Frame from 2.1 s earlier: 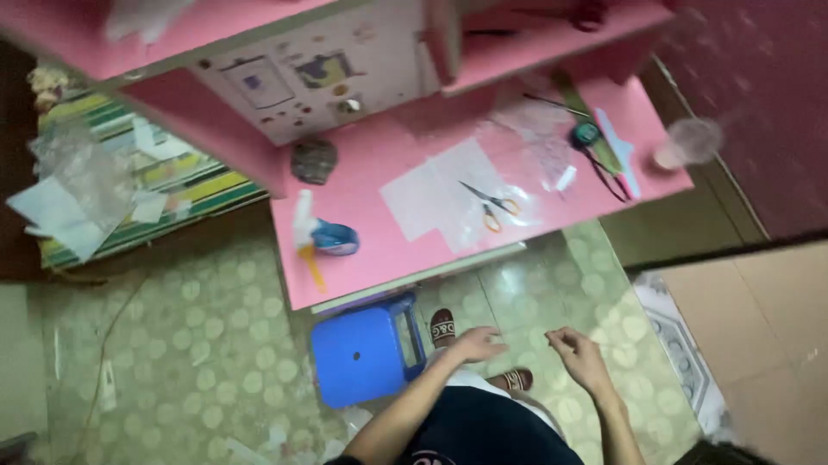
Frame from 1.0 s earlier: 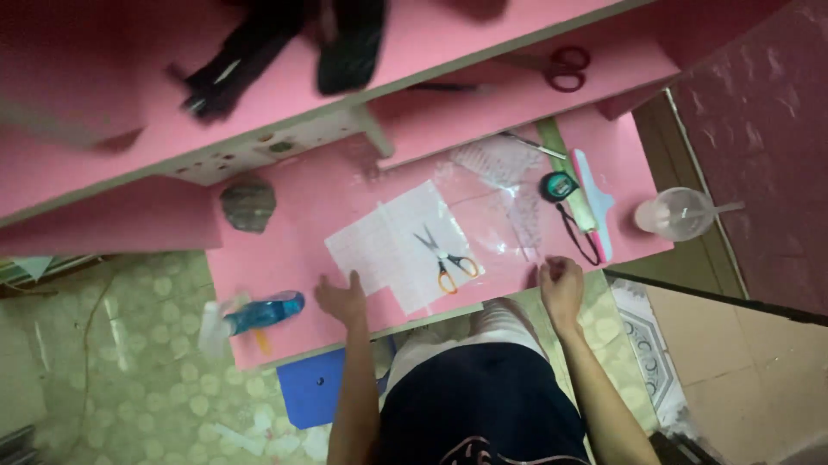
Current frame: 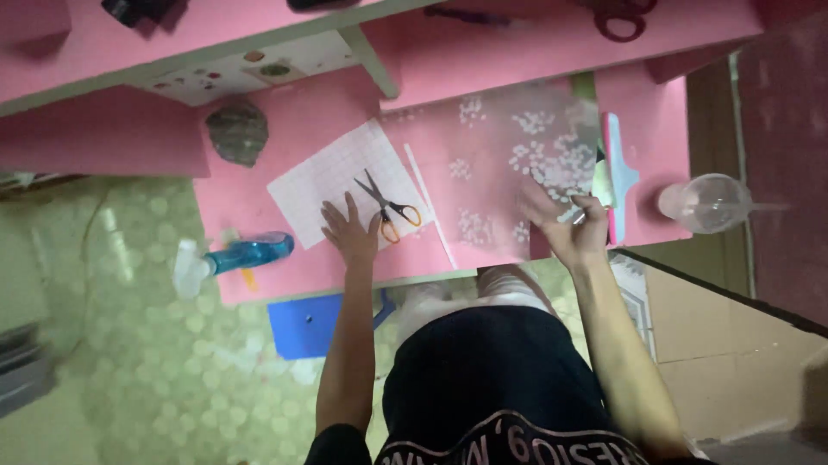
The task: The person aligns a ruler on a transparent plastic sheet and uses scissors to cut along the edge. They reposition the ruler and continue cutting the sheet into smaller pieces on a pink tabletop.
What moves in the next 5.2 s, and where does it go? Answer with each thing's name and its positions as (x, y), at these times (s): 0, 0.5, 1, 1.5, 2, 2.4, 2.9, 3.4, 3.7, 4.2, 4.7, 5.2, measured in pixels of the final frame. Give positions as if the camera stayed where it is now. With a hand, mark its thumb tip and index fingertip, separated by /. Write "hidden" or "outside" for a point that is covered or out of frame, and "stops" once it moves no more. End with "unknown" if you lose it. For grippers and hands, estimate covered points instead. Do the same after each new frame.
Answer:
transparent plastic sheet with white flowers: (507, 174) (521, 198) (538, 211) (517, 215) (588, 247) (593, 263) (392, 231) (338, 184) (350, 183) (354, 221) (416, 235) (408, 198)
orange-handled scissors: (387, 207) (387, 207) (387, 207) (387, 207) (387, 207) (387, 207) (387, 207) (387, 207) (410, 221) (466, 226) (476, 228) (487, 230)
thin plastic offcut strip: (430, 204) (430, 204) (447, 237) (362, 201) (355, 185) stops
left hand: (378, 214)/(345, 193) (459, 249)/(450, 224) (469, 246)/(464, 253) (332, 236)/(349, 227) (443, 217)/(437, 217) (470, 300)/(480, 249) (307, 298)/(291, 257) (344, 253)/(344, 235) (342, 256)/(330, 240) (364, 288)/(343, 256) (319, 348)/(336, 326) (354, 232)/(340, 222)
right hand: (574, 197)/(565, 187) (584, 240)/(568, 210) (593, 261)/(581, 246) (579, 286)/(571, 254) (586, 283)/(653, 310) (704, 295)/(719, 263) (493, 174)/(495, 166) (443, 229)/(446, 221) (393, 250)/(402, 225) (466, 258)/(487, 242) (528, 224)/(553, 214) (524, 241)/(533, 234)

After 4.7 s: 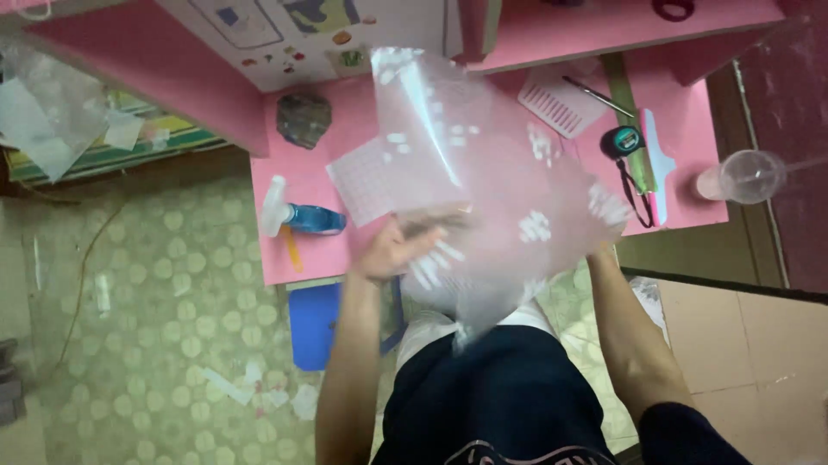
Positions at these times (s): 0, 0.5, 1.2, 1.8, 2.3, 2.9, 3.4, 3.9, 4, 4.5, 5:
transparent plastic sheet with white flowers: (485, 194) (463, 178) (482, 172) (505, 151) (467, 173) (456, 177) stops
pink ruler: (563, 161) (563, 161) (595, 200) (622, 232) (528, 219) (443, 225) stops
left hand: (447, 233)/(465, 211) (411, 207)/(396, 199) (457, 175)/(460, 177) (434, 218)/(428, 210) (410, 215)/(391, 207) (400, 252)/(397, 250) (392, 249)/(386, 245) (408, 259)/(399, 254) stops
right hand: (575, 205)/(599, 194) (577, 215)/(582, 211) (582, 308)/(580, 297) (540, 269)/(553, 275) (470, 240)/(472, 247) (437, 258)/(436, 252) (467, 235)/(458, 218) stops

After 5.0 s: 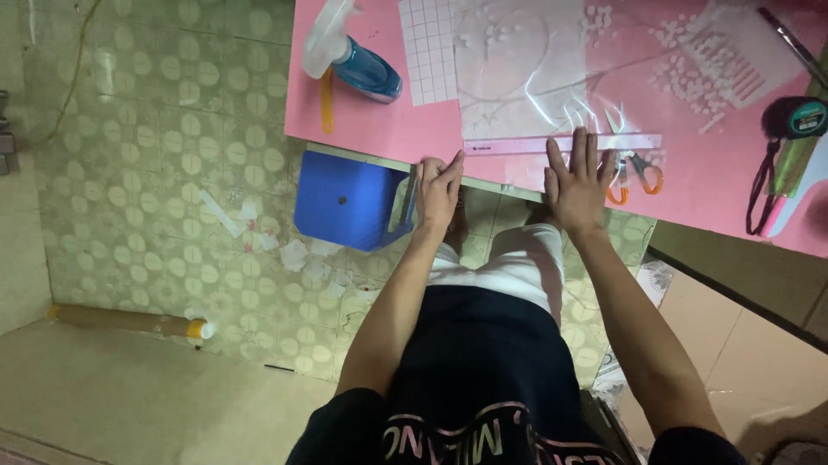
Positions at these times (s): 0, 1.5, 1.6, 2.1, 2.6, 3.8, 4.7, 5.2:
transparent plastic sheet with white flowers: (582, 83) (582, 83) (582, 83) (564, 108) (559, 118) stops
pink ruler: (561, 145) (570, 158) (631, 190) (594, 186) (555, 173) (537, 172) stops
left hand: (461, 167)/(463, 153) (478, 149)/(448, 132) (478, 147)/(428, 131) (452, 179)/(432, 183) (438, 176)/(444, 176) (438, 173)/(442, 174) (444, 179)/(442, 172) (442, 176)/(438, 168)
right hand: (545, 167)/(545, 138) (567, 168)/(585, 158) (590, 165)/(603, 162) (580, 211)/(601, 181) (541, 181)/(524, 169) (522, 179)/(524, 179) (523, 177)/(510, 169) (520, 176)/(508, 164)

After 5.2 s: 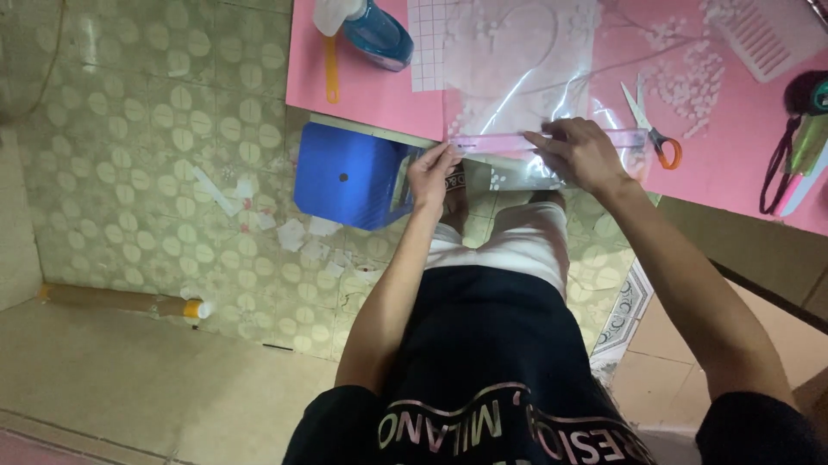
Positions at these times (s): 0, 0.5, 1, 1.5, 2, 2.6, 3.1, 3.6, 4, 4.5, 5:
orange-handled scissors: (649, 129) (649, 129) (649, 132) (655, 142) (728, 156) stops
pink ruler: (549, 142) (550, 132) (548, 130) (546, 125) (542, 128) (542, 130) (541, 125) (539, 125) (537, 129) stops
left hand: (452, 148)/(447, 140) (454, 134)/(447, 126) (455, 131)/(445, 125) (451, 130)/(445, 122) (445, 129)/(440, 123) (447, 131)/(440, 122) (444, 131)/(439, 122) (439, 130)/(432, 141) (439, 132)/(436, 141) (436, 136)/(440, 141) (443, 143)/(441, 144)
right hand: (535, 148)/(523, 135) (538, 141)/(528, 124) (668, 147)/(690, 133) (703, 174)/(723, 159) (726, 172)/(735, 174) (591, 153)/(653, 124) (596, 145)/(614, 116) (596, 146)/(609, 116) (571, 132)/(572, 104) (547, 142)/(539, 121) (542, 149)/(538, 124)

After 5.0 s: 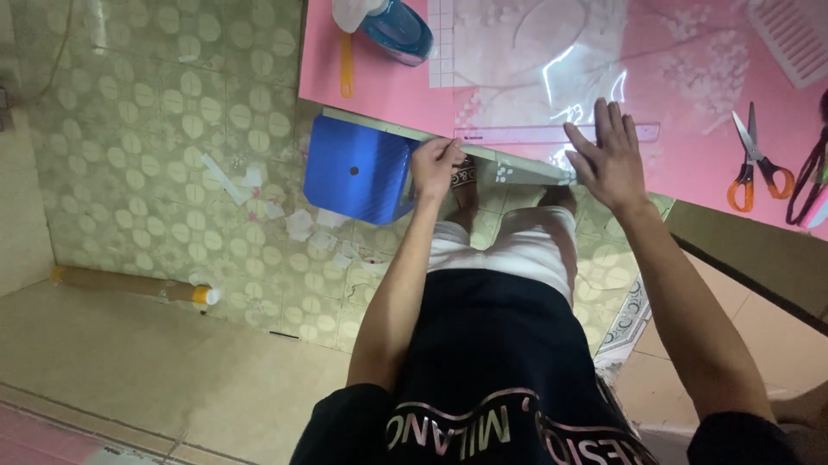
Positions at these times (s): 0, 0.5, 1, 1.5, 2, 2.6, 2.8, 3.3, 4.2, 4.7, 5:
transparent plastic sheet with white flowers: (595, 83) (645, 103) (634, 107) (631, 110) (644, 113) stops
pink ruler: (558, 134) (586, 155) (578, 159) (576, 162) (585, 163) stops
left hand: (461, 141)/(459, 142) (490, 138)/(488, 139) (483, 145)/(478, 145) (481, 145)/(478, 147) (490, 146)/(487, 148) (489, 145)/(488, 150) (488, 146)/(488, 151) (486, 144)/(487, 151) (482, 147)/(485, 136) stops
right hand: (564, 151)/(561, 125) (594, 173)/(595, 149) (588, 175)/(585, 153) (590, 172)/(585, 155) (600, 178)/(597, 160) stops

